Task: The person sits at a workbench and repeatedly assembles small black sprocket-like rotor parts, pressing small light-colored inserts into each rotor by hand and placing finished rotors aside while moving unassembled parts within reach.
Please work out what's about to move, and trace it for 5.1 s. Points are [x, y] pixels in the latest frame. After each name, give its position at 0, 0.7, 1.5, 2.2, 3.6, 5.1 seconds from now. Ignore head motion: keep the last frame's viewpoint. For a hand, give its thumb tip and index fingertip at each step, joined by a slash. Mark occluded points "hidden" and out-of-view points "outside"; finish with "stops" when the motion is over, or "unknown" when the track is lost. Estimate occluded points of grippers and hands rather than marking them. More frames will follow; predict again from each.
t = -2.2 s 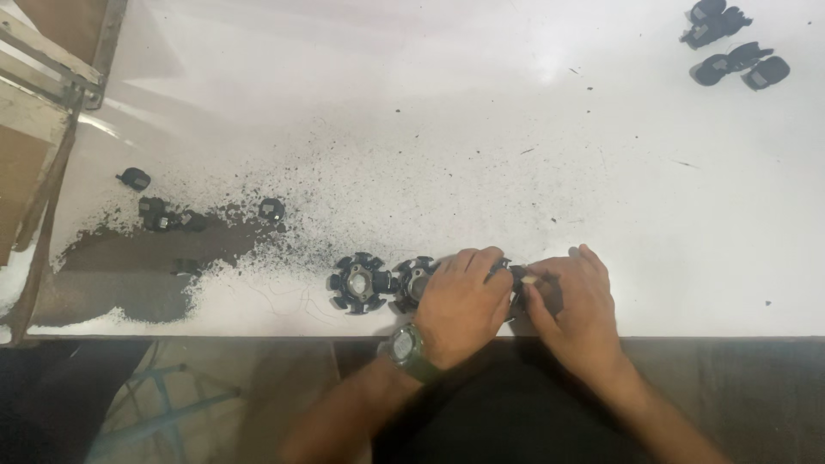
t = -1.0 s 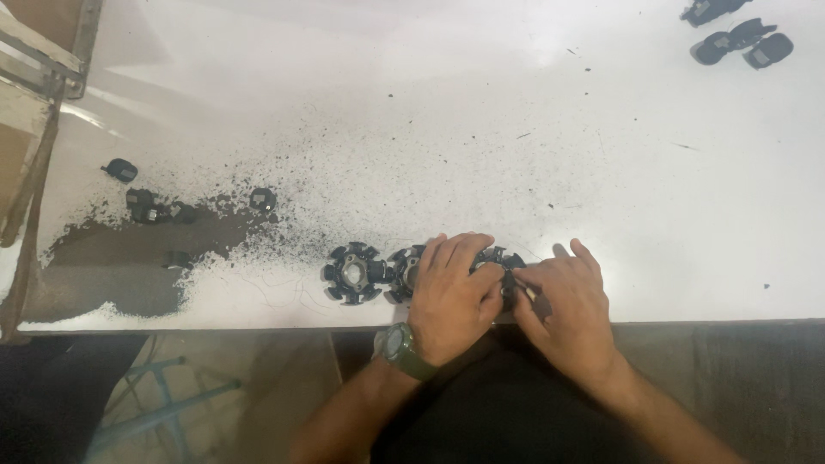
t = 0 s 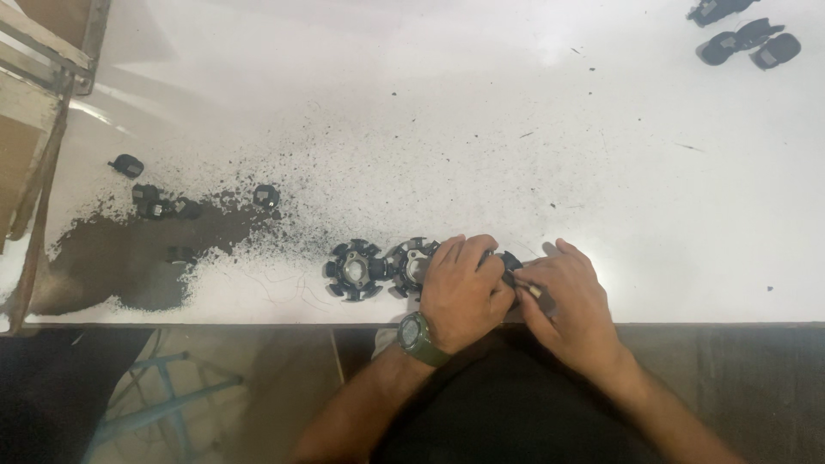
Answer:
black rotor with metal hub: [494, 280] [493, 285] [500, 287] [503, 293] [491, 289] [686, 215]
black rotor with metal hub: [415, 267] [415, 267] [415, 267] [415, 267] [415, 267] [503, 310]
small blade with cream taped grip: [531, 289] [532, 299] [557, 282] [558, 310] [497, 289] [553, 308]
left hand: [498, 277]/[495, 271] [501, 287]/[495, 284] [503, 277]/[502, 265] [509, 279]/[506, 263] [476, 290]/[473, 281] [514, 313]/[501, 306]
right hand: [520, 292]/[519, 272] [526, 304]/[526, 284] [545, 283]/[554, 266] [544, 313]/[549, 295] [501, 305]/[501, 290] [541, 310]/[548, 297]

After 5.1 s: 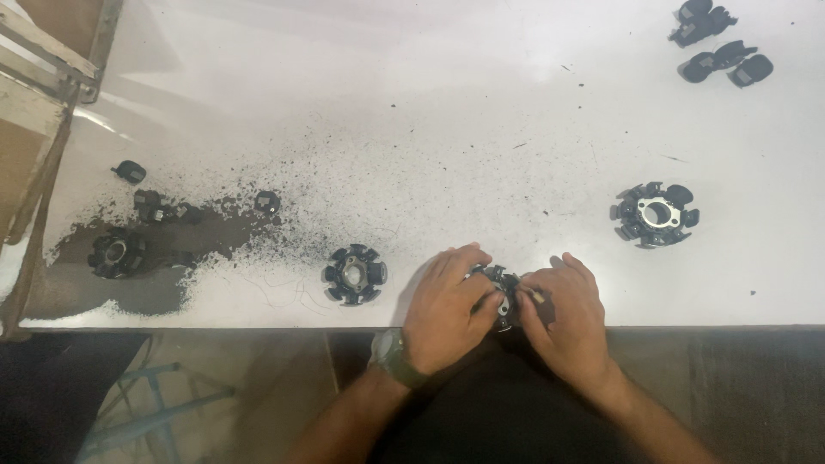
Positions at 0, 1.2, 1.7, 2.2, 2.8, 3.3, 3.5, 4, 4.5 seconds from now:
small blade with cream taped grip: [532, 293] [517, 314] [514, 309] [516, 312] [503, 320] [517, 305] [521, 303] [533, 302] [533, 314]
left hand: [499, 296]/[488, 290] [484, 300]/[478, 292] [489, 303]/[485, 292] [482, 297]/[479, 292] [474, 305]/[469, 301] [481, 301]/[467, 283] [487, 299]/[477, 284] [484, 288]/[487, 279] [493, 288]/[493, 279]
right hand: [522, 295]/[528, 283] [508, 311]/[513, 298] [505, 305]/[509, 294] [508, 309]/[510, 297] [497, 319]/[496, 307] [509, 304]/[513, 291] [512, 301]/[516, 288] [520, 302]/[526, 288] [517, 310]/[524, 297]

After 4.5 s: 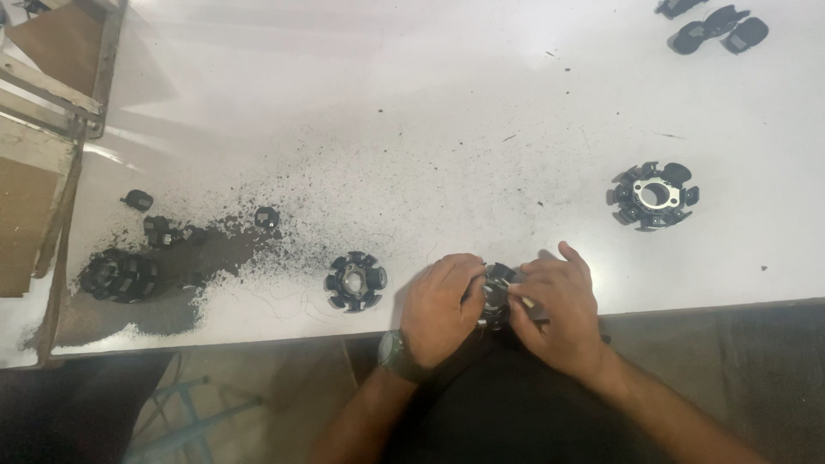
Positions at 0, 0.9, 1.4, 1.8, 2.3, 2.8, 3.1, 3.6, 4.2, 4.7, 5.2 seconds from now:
black rotor with metal hub: [491, 295] [484, 294] [482, 294] [480, 296] [581, 235] [591, 233] [592, 233] stops
black rotor with metal hub: [355, 281] [355, 281] [355, 281] [355, 281] [351, 282] [388, 291] [457, 301] [466, 293] [462, 300] stops
small blade with cream taped grip: [525, 300] [504, 298] [498, 304] [538, 272] [589, 232] [598, 232] [600, 231] [503, 288] [479, 312] stops
left hand: [482, 278]/[481, 269] [457, 282]/[458, 277] [459, 296]/[455, 293] [457, 303]/[453, 300] [306, 280]/[276, 260] [394, 330]/[357, 256] [458, 348]/[426, 266] [458, 296]/[451, 280] [444, 304]/[440, 291] [439, 305]/[434, 293] [450, 300]/[444, 294]
right hand: [510, 298]/[514, 284] [495, 297]/[495, 283] [487, 303]/[488, 287] [484, 306]/[481, 292] [580, 238]/[591, 231] [591, 239]/[605, 234] [595, 238]/[608, 232] [502, 296]/[508, 280] [471, 313]/[471, 300] stops

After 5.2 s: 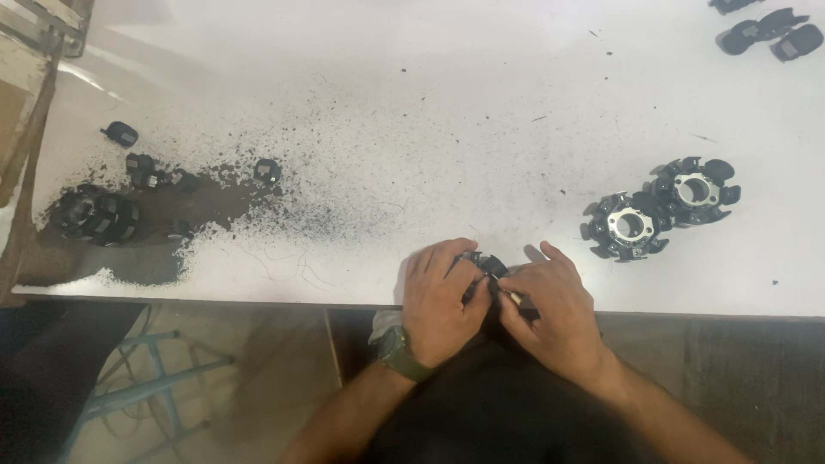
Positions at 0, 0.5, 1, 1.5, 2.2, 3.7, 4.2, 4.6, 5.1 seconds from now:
black rotor with metal hub: [477, 284] [473, 288] [471, 292] [478, 289] [484, 288] [483, 295] [482, 296] [481, 297] [486, 315]
small blade with cream taped grip: [513, 296] [511, 298] [510, 302] [520, 283] [522, 280] [515, 296] [496, 291] [493, 291] [529, 275]
left hand: [483, 283]/[477, 276] [474, 288]/[470, 283] [468, 285]/[461, 285] [483, 283]/[476, 260] [474, 288]/[475, 276] [464, 286]/[464, 277] [463, 291]/[462, 287] [464, 290]/[461, 290] [430, 289]/[434, 285]
right hand: [503, 297]/[506, 282] [498, 300]/[499, 287] [495, 304]/[500, 291] [511, 284]/[518, 272] [514, 281]/[520, 269] [502, 293]/[508, 284] [493, 300]/[498, 295] [491, 302]/[492, 296] [522, 286]/[530, 275]

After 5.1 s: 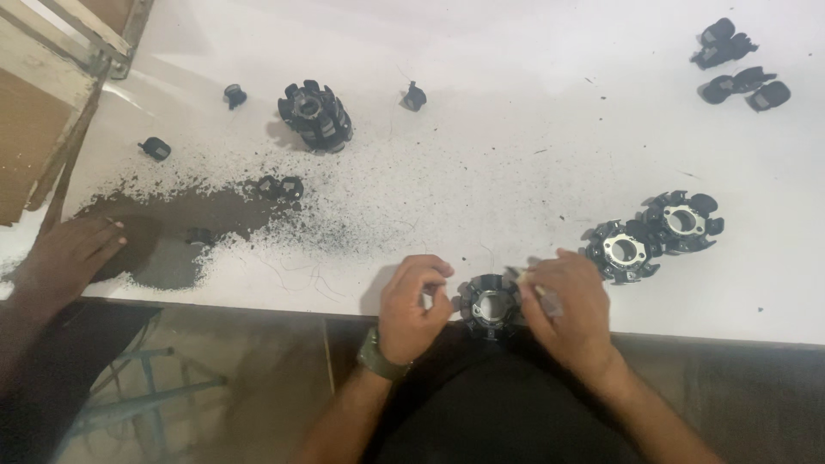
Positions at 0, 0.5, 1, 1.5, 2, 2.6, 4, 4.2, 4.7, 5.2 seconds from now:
black rotor with metal hub: [682, 222] [682, 222] [682, 222] [682, 222] [721, 211] outside hidden hidden hidden hidden
black rotor with metal hub: [621, 251] [621, 251] [621, 251] [717, 189] [730, 202] outside hidden hidden hidden hidden
black rotor with metal hub: [490, 307] [505, 296] [654, 227] [744, 172] [753, 180] outside hidden hidden hidden hidden
small blade with cream taped grip: [528, 282] [555, 221] [555, 221] [555, 221] [555, 221] [555, 221] [555, 221] [563, 219] [548, 227] [513, 222]
stack of black rotors: [322, 124] [322, 124] [322, 124] [322, 124] [408, 174] [413, 223] [401, 229] [391, 235] [373, 243] [362, 246]
black rotor with metal hub: [308, 108] [308, 108] [308, 108] [308, 108] [370, 184] [370, 226] [377, 222] [373, 228] [364, 240] [353, 244]
left hand: [440, 284]/[444, 279] [381, 262]/[386, 255] [387, 259]/[389, 253] [304, 47]/[270, 23] [396, 167]/[395, 148] [393, 215]/[389, 193] [418, 221]/[364, 175] [417, 253]/[391, 197] [405, 262]/[347, 184] [390, 269]/[344, 193]
right hand: [522, 282]/[529, 271] [497, 341]/[508, 311] [614, 264]/[650, 239] [689, 206]/[745, 181] [694, 229]/[753, 190] outside [639, 241]/[645, 223] [547, 254]/[558, 226] [567, 233]/[555, 211] [525, 219]/[519, 208]

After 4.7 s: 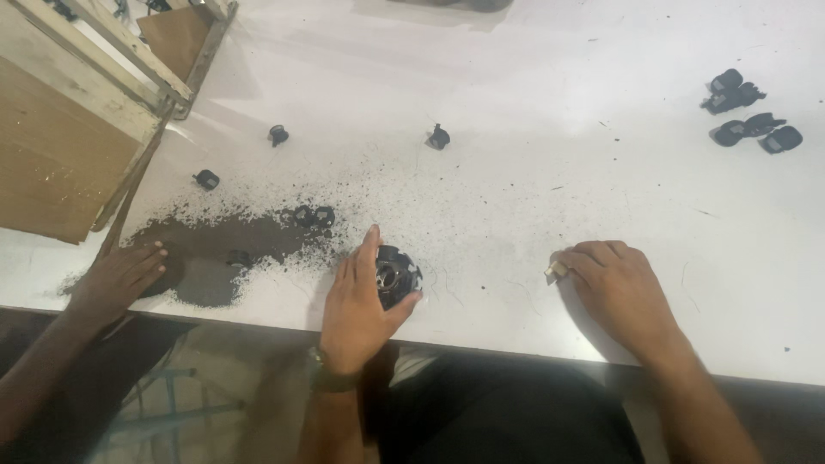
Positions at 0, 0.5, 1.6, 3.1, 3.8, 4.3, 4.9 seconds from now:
small blade with cream taped grip: [557, 269] [523, 264] [554, 284] [538, 330] [533, 332] stops
black rotor with metal hub: [384, 276] [373, 281] [502, 304] [503, 315] stops
left hand: [421, 298]/[372, 225] [408, 304]/[369, 233] [529, 337]/[505, 261] [508, 317]/[501, 303] [501, 313]/[500, 304] [508, 312]/[504, 306] [499, 315]/[493, 313]
right hand: [573, 276]/[562, 255] [534, 262]/[529, 252] [563, 290]/[570, 281] [528, 327]/[535, 311] [522, 326]/[526, 309] [524, 327]/[526, 308] [518, 327]/[522, 314]

